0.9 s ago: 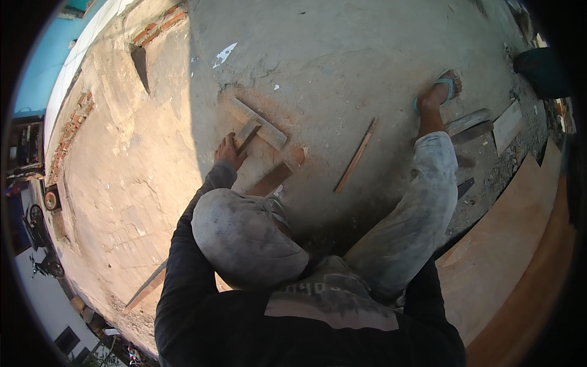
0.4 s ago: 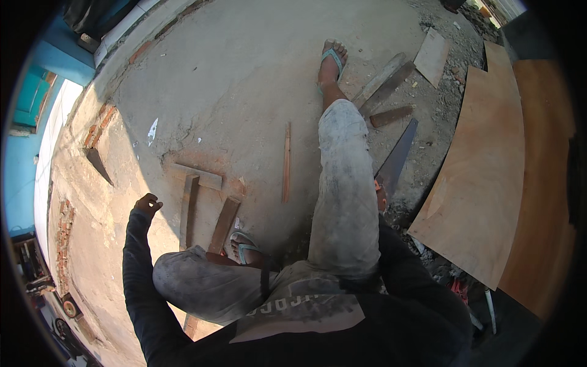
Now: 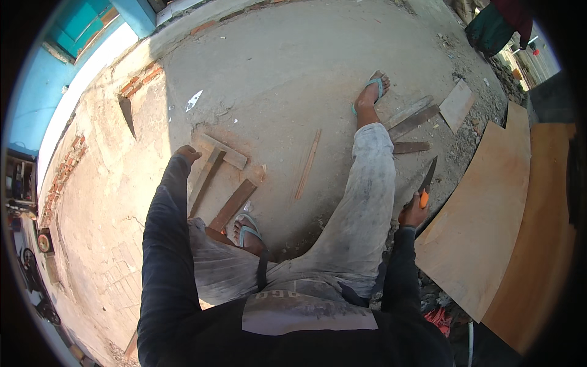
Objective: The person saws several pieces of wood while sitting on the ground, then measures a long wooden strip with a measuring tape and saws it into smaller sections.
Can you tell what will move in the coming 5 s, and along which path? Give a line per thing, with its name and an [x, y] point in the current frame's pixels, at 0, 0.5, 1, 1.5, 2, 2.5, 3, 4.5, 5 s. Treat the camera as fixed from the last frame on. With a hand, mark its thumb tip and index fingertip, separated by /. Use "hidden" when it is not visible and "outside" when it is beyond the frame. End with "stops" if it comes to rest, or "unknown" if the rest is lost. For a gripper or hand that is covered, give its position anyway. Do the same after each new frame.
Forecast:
hand saw with orange handle: [427, 183] [322, 92] [246, 173] [250, 177] [238, 159] [231, 156] [246, 173] [233, 158] [233, 161]
thick dark brown wooden beam: [205, 182] [217, 166] [199, 208] [200, 210] [202, 204] stops
left hand: [203, 153]/[195, 151] [223, 174]/[212, 165] [218, 162]/[219, 173] [214, 168]/[216, 175] [213, 166]/[215, 174] [212, 164]/[213, 172] [213, 169]/[214, 177] [215, 155]/[211, 169] [215, 157]/[213, 170]
right hand: [416, 195]/[419, 195] [346, 137]/[350, 116] [267, 189]/[268, 170] [270, 183]/[270, 172] [268, 175]/[266, 165] [257, 168]/[256, 156] [270, 174]/[268, 164] [260, 173]/[259, 160] [250, 166]/[252, 161]

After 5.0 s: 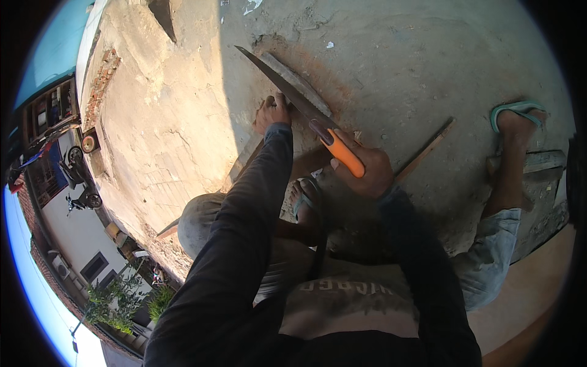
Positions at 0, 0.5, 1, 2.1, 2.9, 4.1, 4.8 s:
hand saw with orange handle: [305, 108] [296, 96] [330, 92] [494, 257] [504, 245] stops
thick dark brown wooden beam: [249, 152] [250, 152] [265, 121] [128, 187] [103, 182] [191, 24] [205, 4]
short pale wooden block: [298, 84] [298, 84] [298, 84] [298, 84] [289, 88] [379, 203] [379, 203]
long weathered grey wooden beam: [535, 162] [535, 162] [535, 162] [535, 162] [535, 162] [524, 157] [517, 200]
left hand: [279, 88]/[274, 99] [278, 86]/[273, 97] [285, 82]/[275, 90] [74, 189]/[63, 174] [65, 198]/[74, 163] [190, 12]/[189, 2] outside
right hand: [330, 152]/[335, 137] [328, 147]/[332, 127] [366, 146]/[374, 115] [505, 249]/[516, 244] [320, 115]/[330, 88] [526, 153]/[528, 183] [526, 193]/[517, 188]

